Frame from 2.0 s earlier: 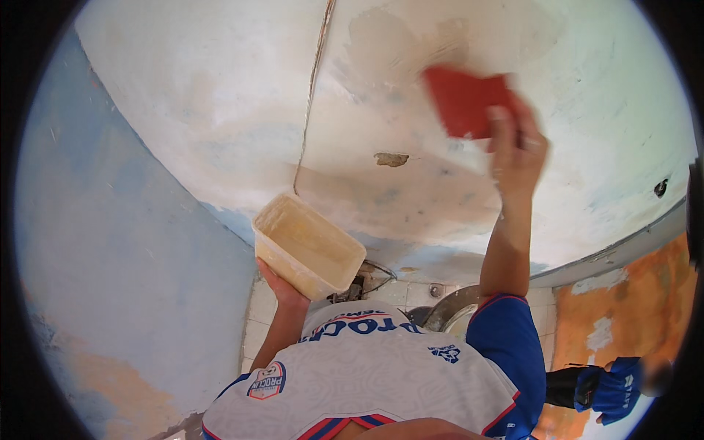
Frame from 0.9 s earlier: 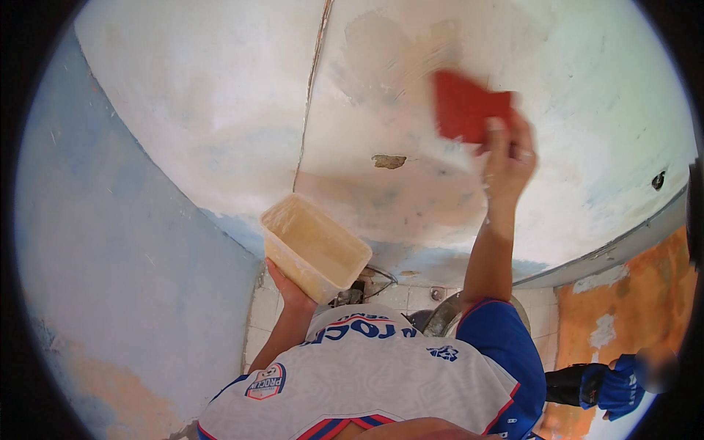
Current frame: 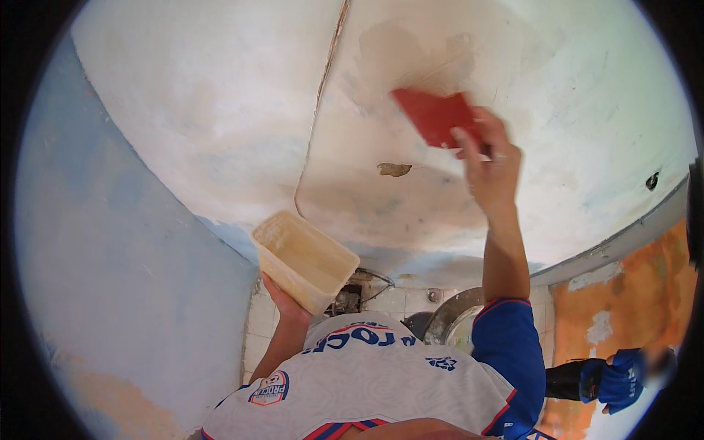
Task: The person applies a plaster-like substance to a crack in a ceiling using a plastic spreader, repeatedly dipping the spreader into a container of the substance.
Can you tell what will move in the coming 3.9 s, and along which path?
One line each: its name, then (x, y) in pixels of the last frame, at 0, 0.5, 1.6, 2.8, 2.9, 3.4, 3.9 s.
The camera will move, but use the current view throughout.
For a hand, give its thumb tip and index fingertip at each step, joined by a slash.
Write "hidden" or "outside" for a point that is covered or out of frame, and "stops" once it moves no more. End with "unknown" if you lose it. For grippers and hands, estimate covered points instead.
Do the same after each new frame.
red plastic spreader: (440, 117) (527, 100) (423, 118) (493, 97) (392, 135) (483, 107) (495, 108)
cream rectangular plaster tub: (304, 261) (304, 263) hidden (275, 257) (276, 257) (280, 258) (285, 259)
right hand: (479, 123)/(492, 104) (520, 117)/(543, 108) (476, 119)/(485, 104) (489, 121)/(503, 108) (434, 134)/(440, 116) (491, 124)/(497, 109) (508, 119)/(517, 103)

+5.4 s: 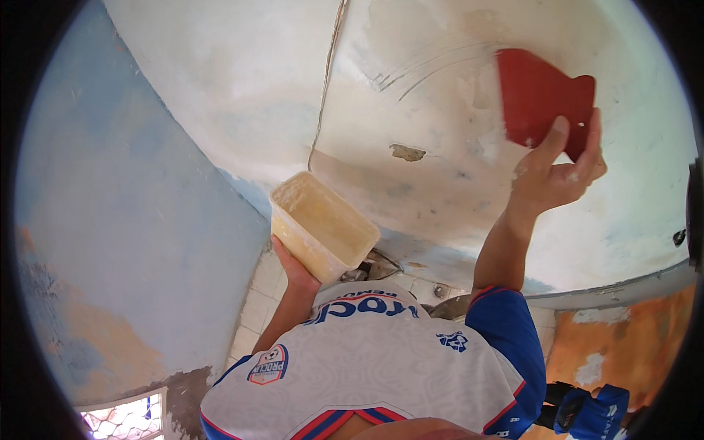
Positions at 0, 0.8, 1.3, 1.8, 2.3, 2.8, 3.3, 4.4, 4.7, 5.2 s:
red plastic spreader: (544, 102) (547, 108) (450, 117) (429, 128) (448, 107) (551, 83) (509, 90) (548, 107) (465, 116) (542, 123)
cream rectangular plaster tub: (322, 227) (309, 230) (299, 228) (290, 226) (284, 226) (276, 229) hidden (259, 204) (266, 208) (278, 215)
left hand: (272, 236)/(297, 214) (255, 233)/(283, 215) unknown
right hand: (537, 110)/(562, 100) (544, 117)/(566, 112) (487, 131)/(504, 123) (473, 124)/(486, 110) (485, 120)/(492, 107) (554, 101)/(558, 93) (520, 119)/(531, 106) (544, 124)/(557, 115) (476, 133)/(483, 118) (528, 144)/(545, 132)

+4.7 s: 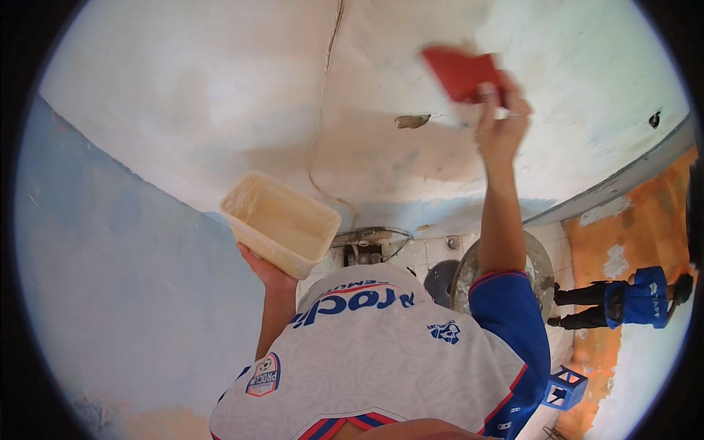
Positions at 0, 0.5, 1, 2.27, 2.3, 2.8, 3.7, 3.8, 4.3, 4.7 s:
red plastic spreader: (464, 75) (530, 66) (463, 51) (445, 10) (435, 9) outside outside outside (446, 5) outside
cream rectangular plaster tub: (283, 225) (297, 227) (300, 227) hidden hidden (308, 234) stops
right hand: (479, 87)/(480, 73) (525, 86)/(534, 73) (509, 58)/(517, 39) (475, 17)/outside (478, 12)/outside outside (495, 6)/outside (490, 12)/outside (478, 12)/outside (510, 9)/outside

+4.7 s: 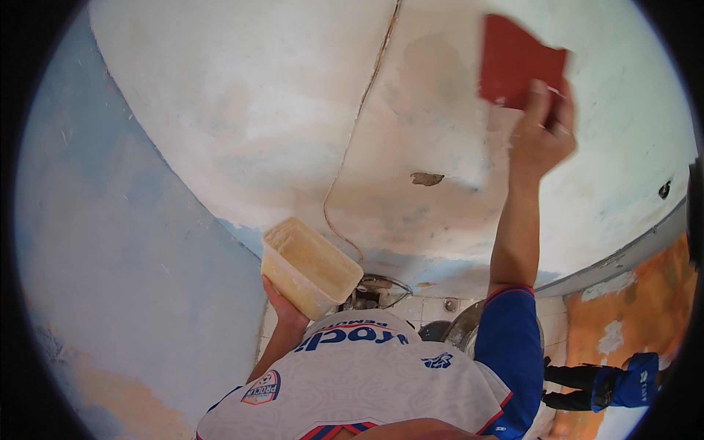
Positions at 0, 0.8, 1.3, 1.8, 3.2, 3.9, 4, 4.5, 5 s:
red plastic spreader: (519, 67) (548, 91) (443, 122) (428, 134) (361, 265) (311, 288) (308, 283) (290, 289) (272, 302)
cream rectangular plaster tub: (310, 267) (315, 269) (315, 270) (315, 272) (273, 277) (280, 300) (271, 287) (268, 294) (274, 298)
right hand: (530, 83)/(541, 74) (536, 106)/(549, 98) (478, 132)/(487, 117) (460, 140)/(468, 125) (382, 283)/(383, 274) (334, 298)/(327, 307) (337, 290)/(328, 298) (327, 294)/(300, 289) (302, 316)/(281, 295)

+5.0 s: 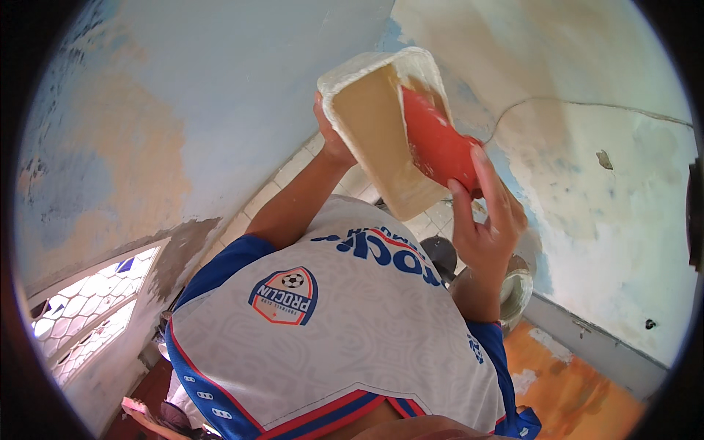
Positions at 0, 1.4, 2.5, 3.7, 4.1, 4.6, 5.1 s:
red plastic spreader: (440, 143) (377, 136) (464, 102) (509, 60) (518, 54) (523, 40) (553, 39)
cream rectangular plaster tub: (385, 129) (372, 124) (422, 105) (449, 63) (442, 44) (442, 39) (450, 48)
left hand: (311, 92)/(368, 71) (302, 95)/(361, 73) (363, 71)/(412, 61) (401, 32)/(438, 37) (392, 10)/(430, 20) (392, 4)/(433, 19) (402, 5)/(444, 25)
right hand: (457, 180)/(475, 148) (401, 160)/(397, 126) (488, 122)/(490, 94) (524, 86)/(526, 70) (519, 76)/(533, 61) (527, 62)/(534, 44) (569, 67)/(580, 51)

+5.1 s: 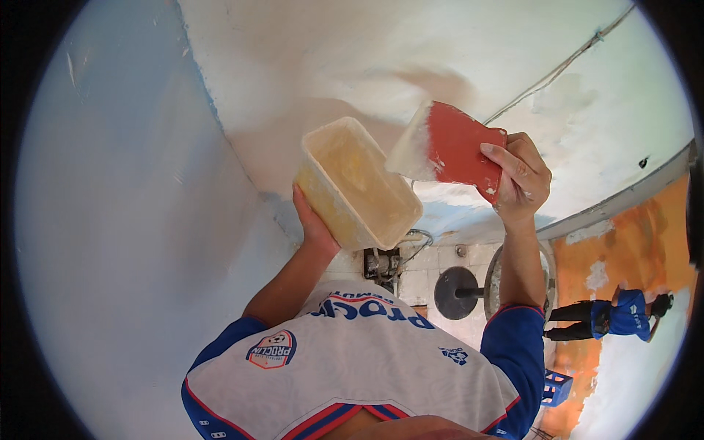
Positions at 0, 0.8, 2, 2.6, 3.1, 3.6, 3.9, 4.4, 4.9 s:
red plastic spreader: (452, 148) outside hidden hidden outside outside hidden hidden outside
cream rectangular plaster tub: (356, 185) (380, 182) hidden (355, 212) (346, 217) (354, 202) (373, 206) stops
left hand: (292, 183)/(333, 164) (325, 188)/(355, 164) unknown
right hand: (479, 164)/(481, 143) (562, 10)/(558, 12) unknown

